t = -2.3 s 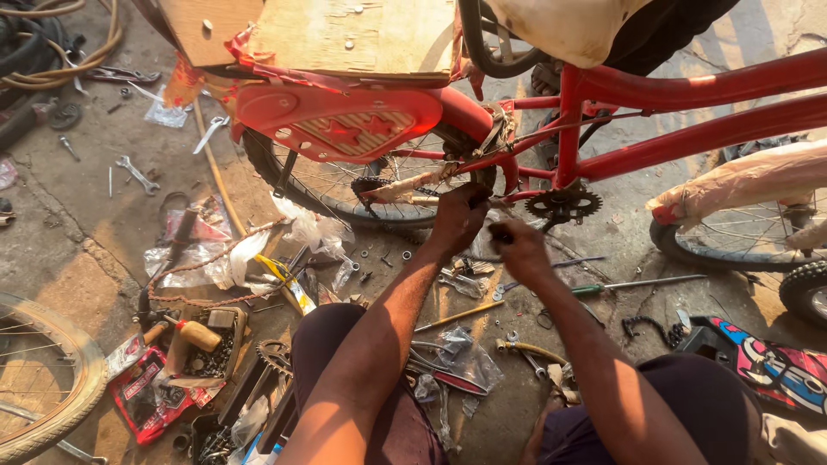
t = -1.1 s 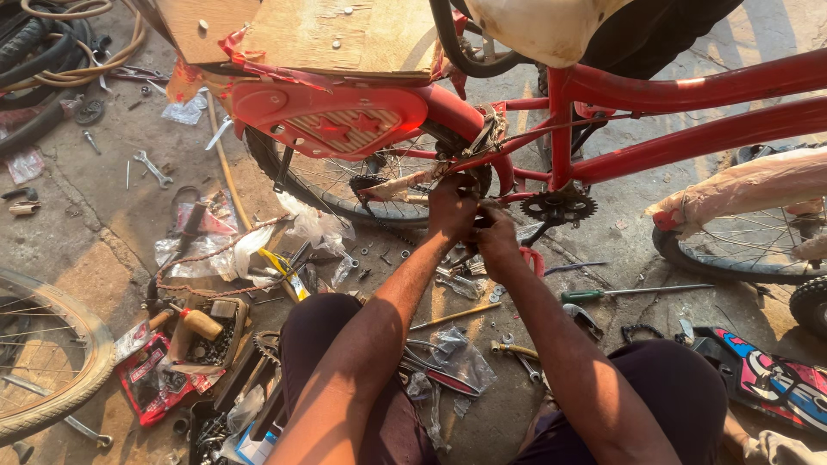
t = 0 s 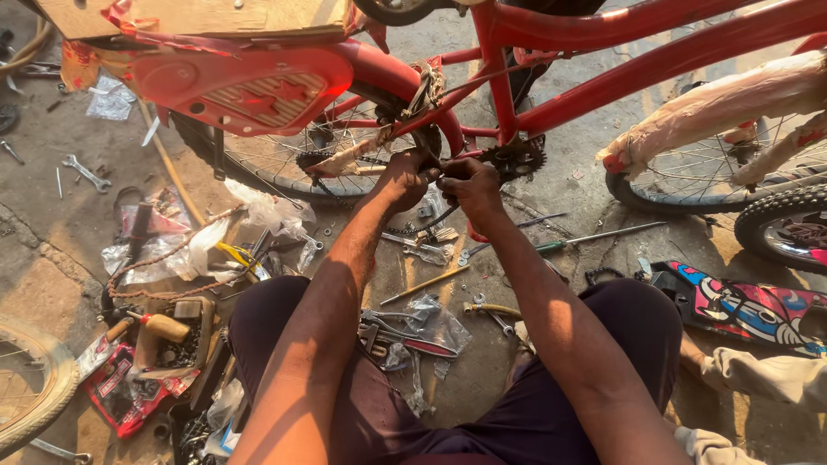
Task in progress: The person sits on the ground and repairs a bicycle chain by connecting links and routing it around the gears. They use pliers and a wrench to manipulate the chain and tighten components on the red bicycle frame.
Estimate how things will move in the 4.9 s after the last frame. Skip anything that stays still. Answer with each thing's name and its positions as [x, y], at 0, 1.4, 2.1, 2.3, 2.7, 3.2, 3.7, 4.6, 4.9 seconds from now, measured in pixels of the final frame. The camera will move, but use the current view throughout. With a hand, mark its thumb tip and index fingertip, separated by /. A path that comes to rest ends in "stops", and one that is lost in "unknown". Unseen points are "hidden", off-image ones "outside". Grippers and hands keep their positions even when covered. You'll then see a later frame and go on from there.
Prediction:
black bicycle chain: [434, 173] [437, 173] [439, 173] [438, 171] [442, 172] [446, 175] [434, 187] [437, 193] [414, 214]
left hand: [436, 173]/[438, 168] [436, 171]/[442, 167] [437, 171]/[442, 167] [438, 171]/[442, 168] [438, 175]/[443, 171] [438, 174]/[443, 170] [432, 189]/[426, 175] [437, 203]/[444, 194] [420, 204]/[429, 201]
right hand: [440, 180]/[440, 174] [451, 184]/[445, 171] [450, 182]/[445, 167] [449, 183]/[444, 169] [452, 184]/[448, 170] [453, 185]/[450, 166] [442, 197]/[448, 180] [467, 232]/[462, 212] [501, 251]/[506, 242]

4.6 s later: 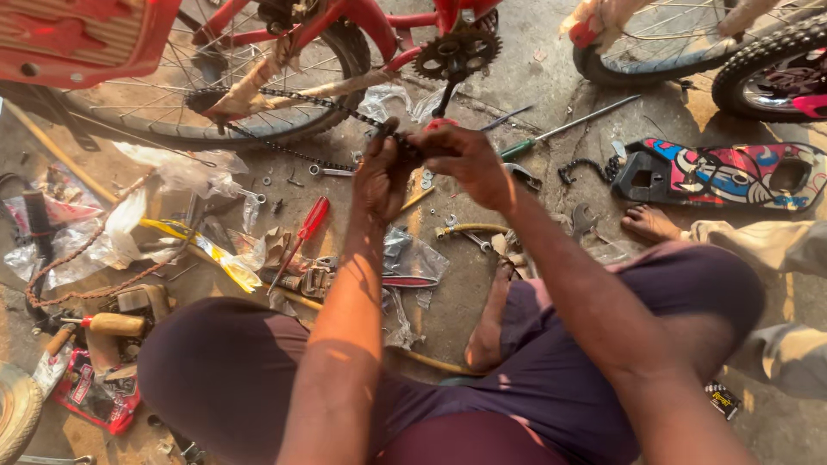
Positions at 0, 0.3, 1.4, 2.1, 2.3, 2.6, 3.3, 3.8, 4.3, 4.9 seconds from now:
black bicycle chain: [385, 127] [366, 155] [360, 112] [346, 102] [345, 103] [354, 104] [347, 105] [358, 105] [358, 99] [348, 101]
small chain link clip: hidden hidden hidden [474, 182] [493, 184] [446, 141] [385, 116] hidden hidden [411, 139]
left hand: [388, 139]/[395, 125] [370, 142]/[380, 134] [382, 129]/[387, 125] [376, 121]/[382, 115] [375, 122]/[381, 115] [381, 124]/[386, 118] stops
right hand: [432, 169]/[421, 146] [475, 173]/[479, 161] [486, 191]/[487, 191] [474, 176]/[477, 175] [499, 162]/[501, 162] [452, 145]/[458, 136] [386, 127]/[389, 112] [420, 140]/[423, 131] [431, 156]/[432, 144] [425, 145]/[427, 132]

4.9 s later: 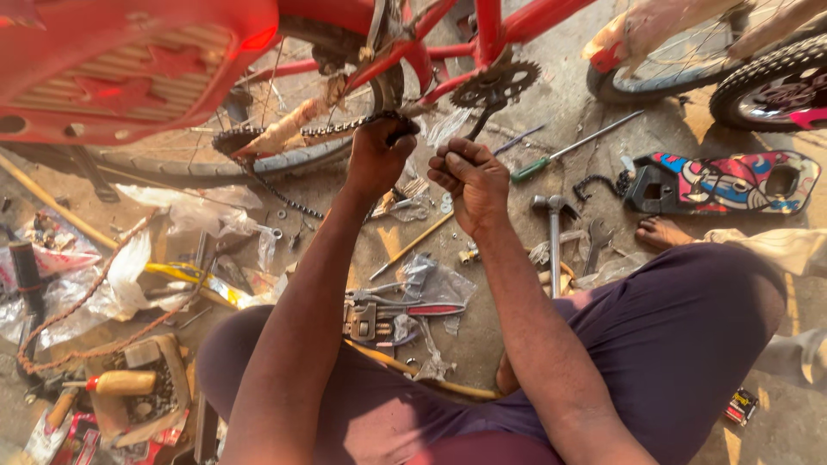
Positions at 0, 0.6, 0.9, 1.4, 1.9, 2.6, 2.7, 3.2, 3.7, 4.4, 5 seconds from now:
small chain link clip: [437, 152] [429, 142] [433, 140] [435, 140] [425, 133] [415, 133] [418, 135] [433, 142] [421, 136] [419, 146] [422, 145]
left hand: [411, 140]/[413, 133] [415, 143]/[419, 139] [419, 146]/[423, 140] [418, 144]/[423, 138] [417, 139]/[422, 136] [414, 138]/[420, 135] [414, 137]/[420, 134] [414, 144]/[423, 138] [418, 152]/[425, 144] [415, 156]/[423, 149] [415, 153]/[426, 152]
right hand: [451, 158]/[452, 145] [444, 156]/[448, 137] [446, 150]/[450, 131] [443, 145]/[448, 135] [433, 145]/[434, 128] [426, 149]/[423, 132] [425, 146]/[425, 133] [437, 144]/[437, 137] [426, 141]/[425, 132] [420, 152]/[420, 147] [426, 150]/[425, 143]

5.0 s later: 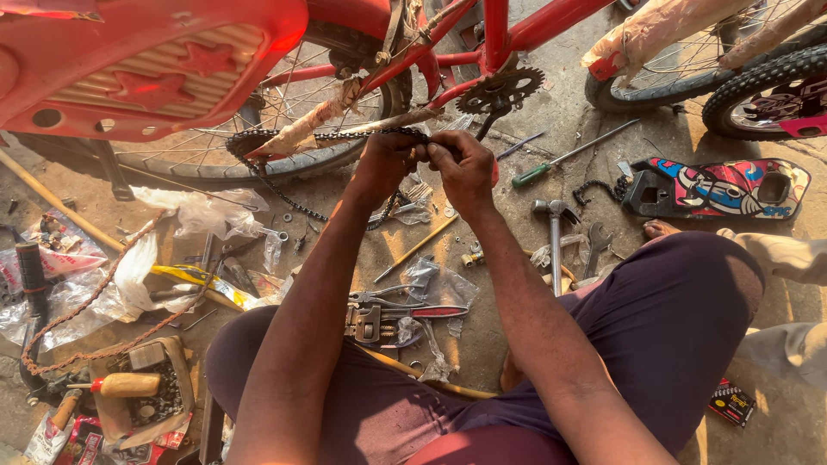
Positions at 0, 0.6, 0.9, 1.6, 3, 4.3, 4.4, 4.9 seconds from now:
black bicycle chain: [388, 130] [389, 134] [380, 127] [370, 127] [388, 126] [407, 124] [408, 126] [409, 137]
metal pliers: [386, 298] [386, 298] [386, 298] [380, 300] [446, 191] [449, 241] stops
red pedal with crank: [492, 171] [492, 171] [492, 171] [492, 171] [492, 171] [492, 171] [492, 171] [460, 163]
left hand: [421, 150]/[431, 149] [420, 154]/[427, 158] [416, 143]/[417, 144] [412, 139]/[419, 127] [416, 150]/[424, 133] [433, 133]/[440, 129] [434, 137]/[440, 134] [432, 161]/[430, 147]
right hand: [432, 146]/[431, 140] [436, 156]/[426, 145] [431, 174]/[427, 152] [390, 304]/[398, 305] [442, 196]/[436, 206] [428, 192]/[434, 171] [450, 182]/[456, 172] [470, 172]/[465, 163]

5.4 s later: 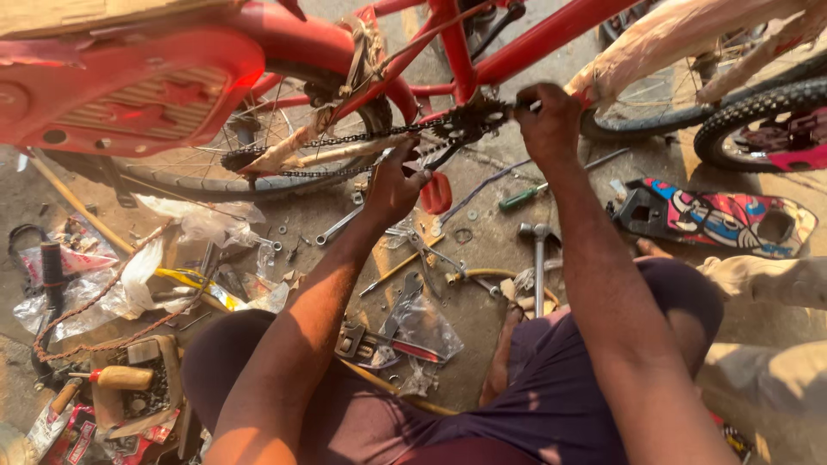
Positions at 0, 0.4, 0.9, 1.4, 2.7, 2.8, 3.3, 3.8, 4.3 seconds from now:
red pedal with crank: [435, 192] [433, 190] [447, 188] [467, 186] [470, 182] [469, 183] [467, 185] [468, 184] [445, 183]
left hand: [430, 172]/[417, 136] [444, 169]/[434, 149] [446, 196]/[442, 178] [491, 219]/[465, 204] [486, 197]/[459, 190] [484, 197]/[456, 188] [480, 202]/[459, 198] [482, 203]/[459, 202] [460, 200]/[441, 199]
right hand: [514, 110]/[522, 98] [506, 122]/[503, 118] [501, 115]/[504, 101] [490, 114]/[500, 98] [505, 118]/[508, 99] [505, 118]/[508, 99] [505, 116]/[508, 101] [503, 118]/[507, 100] [504, 120]/[507, 112]

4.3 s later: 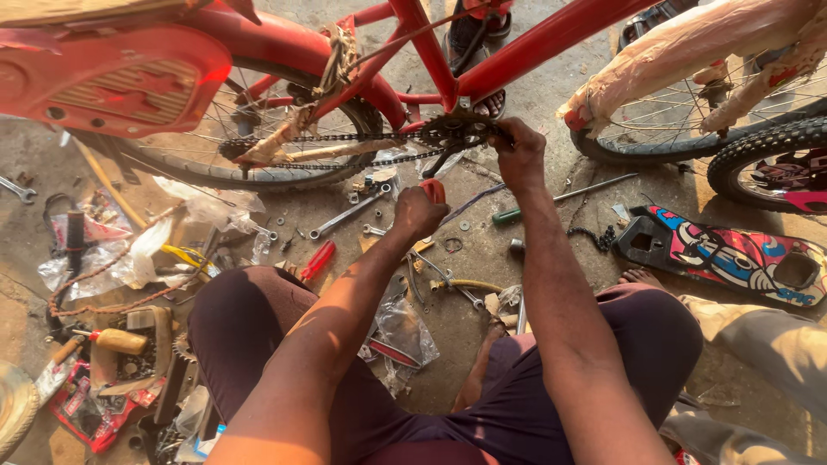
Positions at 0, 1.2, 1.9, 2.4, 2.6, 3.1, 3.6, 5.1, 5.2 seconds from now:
black bicycle chain: [385, 137] [343, 140] [386, 131] [384, 138] [378, 135] [371, 137] [385, 136] [414, 179] [406, 166]
red pedal with crank: [432, 192] [422, 198] [415, 190] [412, 194] [410, 189] [416, 195] [419, 194] [441, 196] [441, 196]
left hand: [447, 210]/[429, 208] [424, 205]/[415, 198] [420, 196]/[411, 189] [416, 200]/[408, 194] [415, 199]/[410, 198] [421, 199]/[410, 194] [421, 197]/[411, 193] [412, 218]/[403, 213] [402, 201]/[403, 203]
right hand: [492, 136]/[495, 128] [459, 138]/[464, 123] [473, 153]/[479, 150] [429, 159]/[433, 147] [440, 157]/[443, 152] [457, 154]/[458, 142] [470, 151]/[475, 147] [449, 240]/[448, 234] [452, 235]/[458, 235]

